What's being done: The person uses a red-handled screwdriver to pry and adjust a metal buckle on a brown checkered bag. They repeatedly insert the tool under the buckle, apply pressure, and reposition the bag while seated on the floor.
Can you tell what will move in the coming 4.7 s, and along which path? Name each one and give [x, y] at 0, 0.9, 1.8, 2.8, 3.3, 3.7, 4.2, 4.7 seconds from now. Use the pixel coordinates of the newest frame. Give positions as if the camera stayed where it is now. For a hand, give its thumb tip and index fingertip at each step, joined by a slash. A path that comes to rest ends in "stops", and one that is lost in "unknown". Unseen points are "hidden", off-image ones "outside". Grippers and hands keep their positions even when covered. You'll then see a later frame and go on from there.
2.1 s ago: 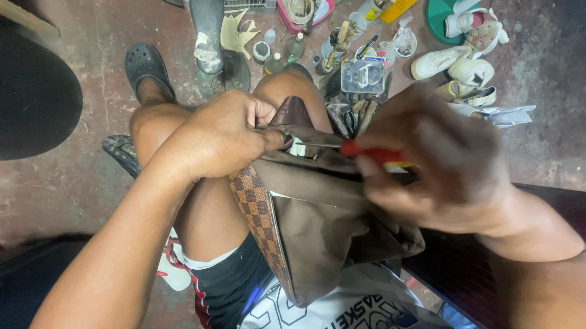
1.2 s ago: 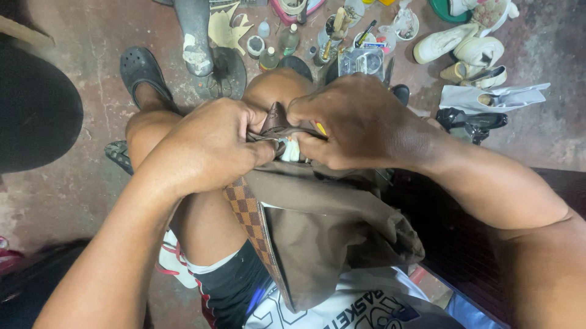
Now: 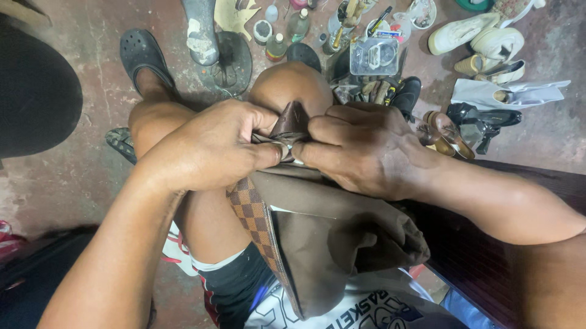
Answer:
brown checkered bag: [316, 219] [319, 223] [321, 227] [317, 223] [319, 218] [317, 225] [324, 231] [331, 231]
red-handled screwdriver: hidden hidden hidden [312, 152] [325, 141] [325, 139] [321, 133] [317, 128]
left hand: [280, 159]/[290, 158] [286, 157]/[282, 164] [279, 163]/[289, 138] [282, 159]/[278, 132] [278, 160]/[279, 122] [275, 166]/[279, 126] [283, 182]/[290, 160] [297, 172]/[293, 157]
right hand: [314, 158]/[306, 149] [325, 164]/[320, 156] [307, 174]/[307, 164] [297, 151]/[303, 137] [304, 153]/[301, 119] [299, 158]/[305, 148] [299, 157]/[298, 148] [301, 145]/[308, 146]

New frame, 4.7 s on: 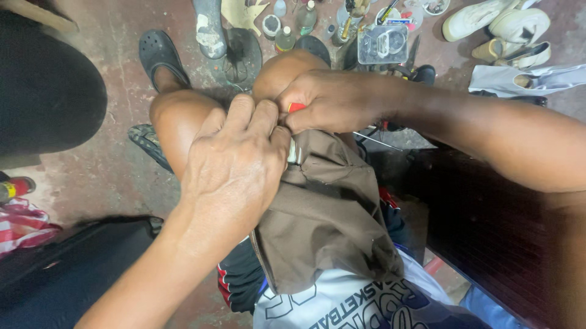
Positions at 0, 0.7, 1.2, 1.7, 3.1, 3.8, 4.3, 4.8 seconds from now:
brown checkered bag: [319, 210] [317, 209] [313, 208] [308, 209] stops
red-handled screwdriver: [304, 111] [341, 121] [344, 106] [339, 152] [314, 153] [306, 147] [302, 146] [297, 154]
left hand: [280, 153]/[276, 138] [284, 153]/[276, 140] [277, 155]/[267, 138] [280, 141]/[274, 124] [271, 149]/[271, 101] stops
right hand: [289, 128]/[298, 129] [293, 128]/[311, 130] [299, 122]/[294, 112] [313, 159]/[297, 141] [303, 187]/[332, 140] [290, 179]/[310, 134] [285, 175]/[306, 134] [271, 176]/[300, 144]

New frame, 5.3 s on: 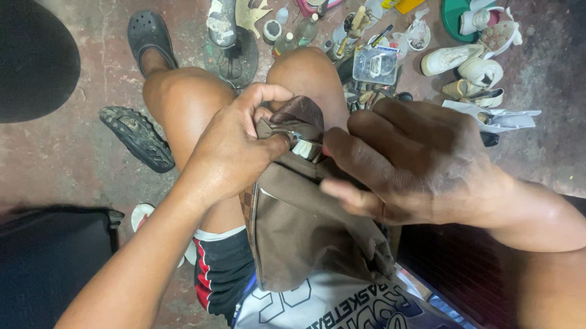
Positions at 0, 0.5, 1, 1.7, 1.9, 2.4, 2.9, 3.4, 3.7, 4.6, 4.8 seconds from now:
red-handled screwdriver: [327, 151] [329, 152] [332, 154] [328, 146] [335, 147] [353, 148] [429, 108] [350, 127] [348, 129] [410, 134] [408, 134]
left hand: [289, 143]/[290, 98] [287, 138]/[280, 77] [284, 140]/[294, 123] [293, 139]/[297, 129] [296, 144]/[303, 126] [291, 138]/[292, 128] [296, 135]/[293, 124] [294, 134]/[294, 122] [285, 141]/[291, 116] [285, 132]/[290, 81] [283, 133]/[287, 83]
right hand: [332, 164]/[339, 141] [340, 174]/[325, 136] [331, 162]/[327, 139] [333, 155]/[329, 130] [340, 158]/[340, 132] [354, 160]/[368, 133] [408, 98]/[409, 88] [316, 147]/[326, 114] [318, 145]/[326, 116] [305, 137]/[309, 129] [312, 142]/[317, 139]

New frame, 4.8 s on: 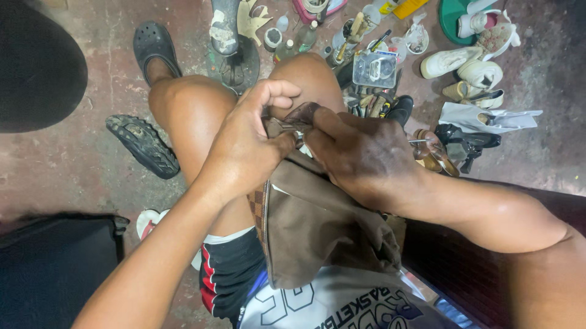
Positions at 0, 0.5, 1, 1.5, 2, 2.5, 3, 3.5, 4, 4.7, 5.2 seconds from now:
brown checkered bag: [316, 206] [311, 212] [311, 208] [328, 233] [304, 194] [309, 184] [312, 180] [309, 181] [303, 189] [303, 192] [309, 180]
red-handled screwdriver: [412, 141] [395, 138] [400, 133] hidden hidden hidden [334, 126] [358, 139] [384, 152] [407, 143] [430, 133]
left hand: [289, 141]/[293, 93] [287, 142]/[291, 95] [285, 141]/[289, 96] [289, 184]/[320, 118] [274, 153]/[281, 107] [280, 147]/[287, 101] [278, 150]/[286, 91] [275, 151]/[287, 94] [275, 151]/[284, 98] [280, 153]/[282, 101] [282, 152]/[286, 101]
right hand: [318, 150]/[323, 147] [303, 157]/[304, 151] [308, 156]/[312, 144] [346, 171]/[352, 159] [304, 154]/[302, 145] [302, 140]/[300, 128] [302, 136]/[301, 117] [312, 163]/[323, 156] [293, 150]/[307, 148] [294, 150]/[299, 140] [503, 115]/[493, 86]

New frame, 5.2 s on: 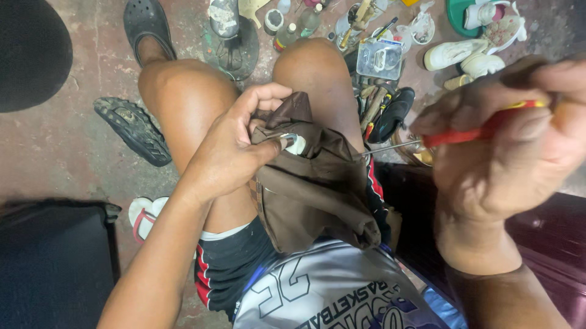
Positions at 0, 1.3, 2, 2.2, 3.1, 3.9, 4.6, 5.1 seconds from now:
red-handled screwdriver: [444, 138] [372, 171] [353, 160] [351, 158] [323, 156] [325, 163] hidden hidden
right hand: [527, 124]/[515, 91] [369, 178]/[393, 168] [344, 170]/[371, 157] [342, 167]/[368, 154] [335, 178]/[330, 155] [321, 177]/[325, 146] [321, 191]/[301, 173] [327, 191]/[311, 171]

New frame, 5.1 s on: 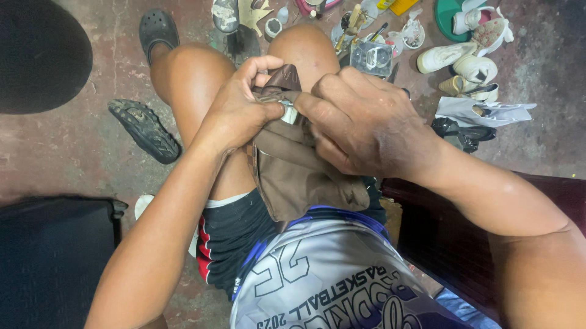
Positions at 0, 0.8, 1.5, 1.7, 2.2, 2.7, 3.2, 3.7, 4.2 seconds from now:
red-handled screwdriver: hidden hidden hidden hidden [358, 126] hidden hidden hidden [321, 98]
left hand: [282, 110]/[283, 65] [283, 109]/[282, 63] [283, 109]/[281, 63] [282, 108]/[280, 63] [283, 110]/[282, 65] [283, 112]/[283, 59] [269, 109]/[279, 58] [272, 112]/[281, 56] [277, 113]/[283, 56]
right hand: [318, 130]/[301, 103] [318, 139]/[294, 115] [312, 120]/[292, 95] [319, 127]/[293, 98] [330, 116]/[325, 112] [296, 107]/[299, 107] [290, 116]/[297, 116] [289, 111]/[294, 109] [298, 109]/[291, 70]

